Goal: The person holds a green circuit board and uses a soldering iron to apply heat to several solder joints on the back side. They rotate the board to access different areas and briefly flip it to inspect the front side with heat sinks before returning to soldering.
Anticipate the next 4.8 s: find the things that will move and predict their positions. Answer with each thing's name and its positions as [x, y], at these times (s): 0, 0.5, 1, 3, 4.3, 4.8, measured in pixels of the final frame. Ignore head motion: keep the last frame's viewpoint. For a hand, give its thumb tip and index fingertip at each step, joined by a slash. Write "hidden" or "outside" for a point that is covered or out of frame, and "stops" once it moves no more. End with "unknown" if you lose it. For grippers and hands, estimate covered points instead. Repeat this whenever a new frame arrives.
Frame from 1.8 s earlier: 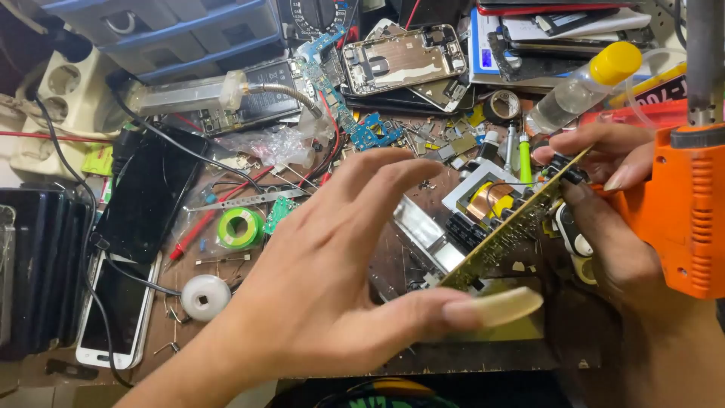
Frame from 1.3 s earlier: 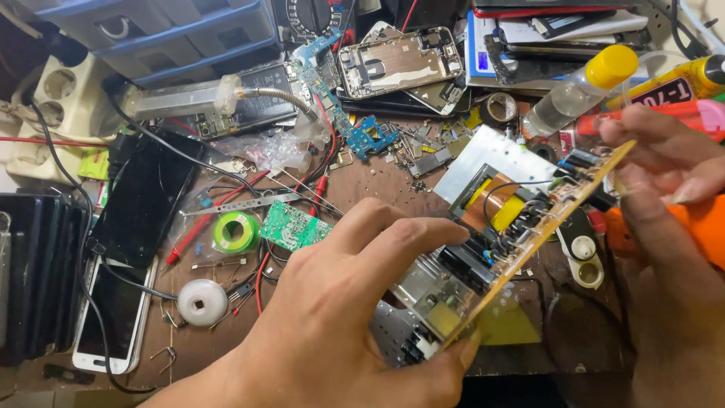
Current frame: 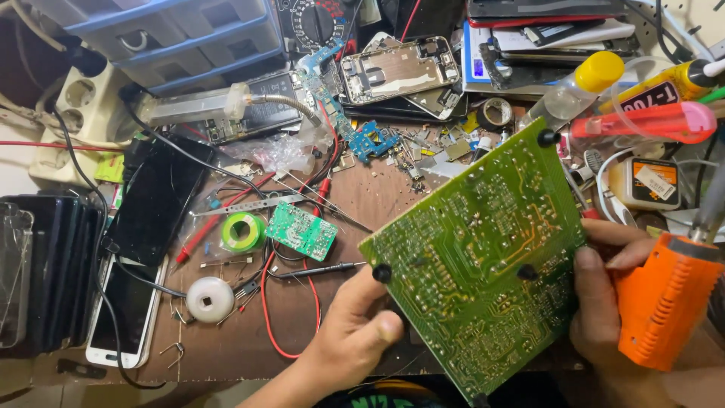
large green circuit board with heat sinks: [485, 261] [546, 290] [617, 327] [455, 240] [456, 247] [456, 246]
orange soldering iron: [677, 272] [678, 323] hidden [637, 323] [549, 297] [563, 302]
left hand: [392, 322]/[427, 287] [438, 407]/[480, 257] [563, 401]/[554, 304] [345, 168]/[412, 165] [318, 180]/[439, 165] [324, 179]/[429, 175]
right hand: [590, 255]/[620, 261] [614, 262]/[623, 261] [691, 234]/[678, 221] [617, 239]/[548, 246] [535, 322]/[525, 237] [556, 328]/[557, 235]

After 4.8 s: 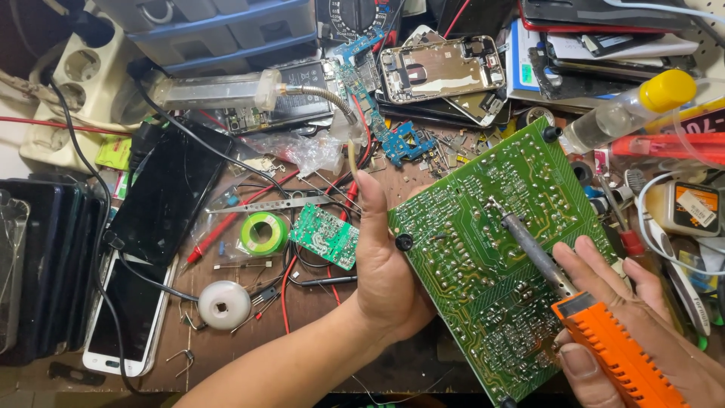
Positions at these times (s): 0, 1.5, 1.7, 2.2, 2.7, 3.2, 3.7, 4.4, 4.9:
orange soldering iron: [585, 316] [588, 318] [588, 318] [587, 324] [613, 325] [598, 330] [594, 332] [594, 330] [590, 327]
right hand: [576, 343]/[581, 247] [569, 348]/[582, 249] [571, 348]/[584, 250] [564, 353]/[589, 247] [585, 335]/[603, 252] [574, 360]/[585, 260] [573, 366]/[575, 266] [607, 287]/[586, 259] [599, 303]/[610, 253]

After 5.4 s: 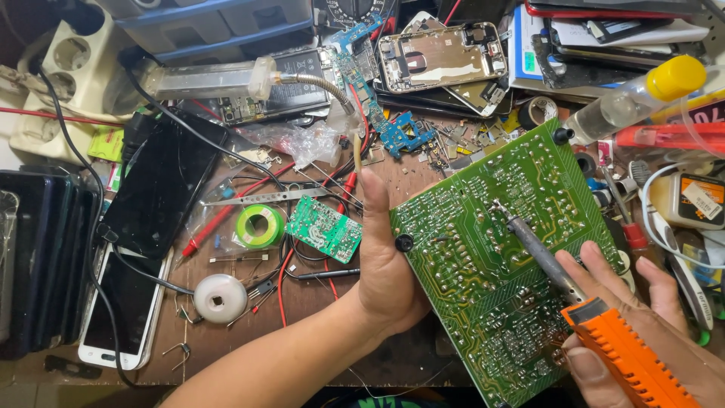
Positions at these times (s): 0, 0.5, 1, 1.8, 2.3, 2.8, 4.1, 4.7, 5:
orange soldering iron: [592, 323] [604, 326] [585, 324] [568, 321] [568, 322] [568, 323] [571, 329] [589, 331] [590, 334]
left hand: [366, 178]/[482, 180] [363, 178]/[477, 195] [363, 180]/[466, 199] [364, 177]/[461, 198] [366, 178]/[475, 200] [368, 175]/[479, 195] [375, 176]/[473, 200] [357, 186]/[447, 193] [357, 185]/[447, 220]
right hand: [589, 335]/[635, 253] [584, 370]/[578, 311] [561, 361]/[590, 318] [564, 395]/[536, 333] [564, 399]/[540, 324] [568, 399]/[546, 320] [565, 387]/[556, 331] [569, 368]/[584, 333] [568, 371]/[580, 356]

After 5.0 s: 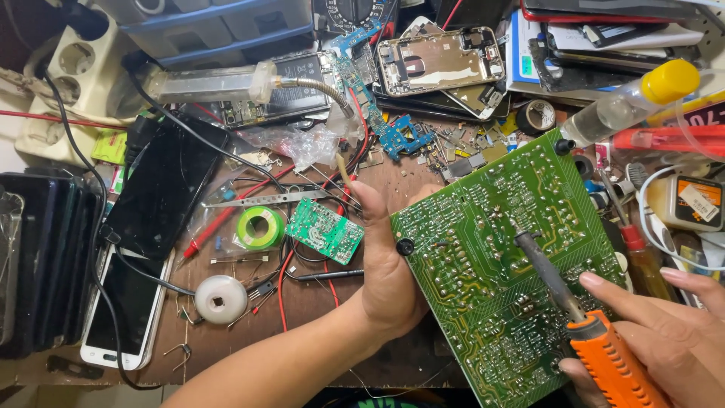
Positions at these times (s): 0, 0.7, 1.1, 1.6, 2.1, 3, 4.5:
orange soldering iron: [591, 335] [586, 333] [583, 332] [586, 332] [585, 333] [584, 334] [574, 327]
left hand: [360, 186]/[450, 221] [363, 187]/[462, 213] [364, 185]/[457, 215] [365, 186]/[466, 211] [367, 187]/[458, 213] [367, 186]/[471, 205] [368, 185]/[468, 209]
right hand: [570, 373]/[582, 357] [567, 367]/[580, 335] [576, 375]/[565, 340] [571, 367]/[574, 339] [569, 370]/[570, 343] [568, 372]/[571, 336] [596, 366]/[553, 334]

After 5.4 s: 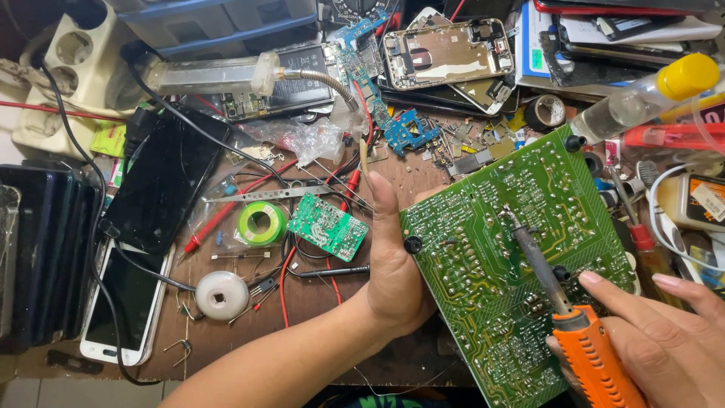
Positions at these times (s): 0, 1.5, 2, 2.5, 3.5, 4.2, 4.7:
orange soldering iron: [575, 329] [576, 331] [591, 339] [585, 336] stops
left hand: [372, 177]/[496, 190] [387, 177]/[495, 192] [371, 184]/[452, 198] [374, 185]/[453, 196] stops
right hand: [593, 359]/[570, 330] [600, 355]/[570, 331] [597, 379]/[578, 336] [592, 375]/[578, 334] [592, 395]/[572, 339] [593, 380]/[572, 339] [592, 390]/[575, 336]

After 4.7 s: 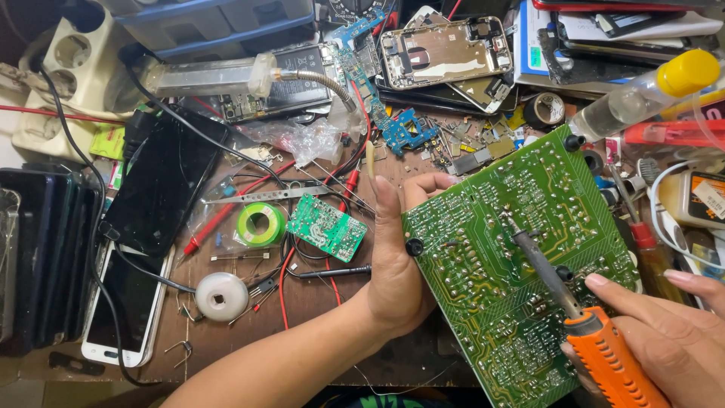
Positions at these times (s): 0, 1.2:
right hand: [592, 388]/[575, 334] [590, 372]/[579, 341]

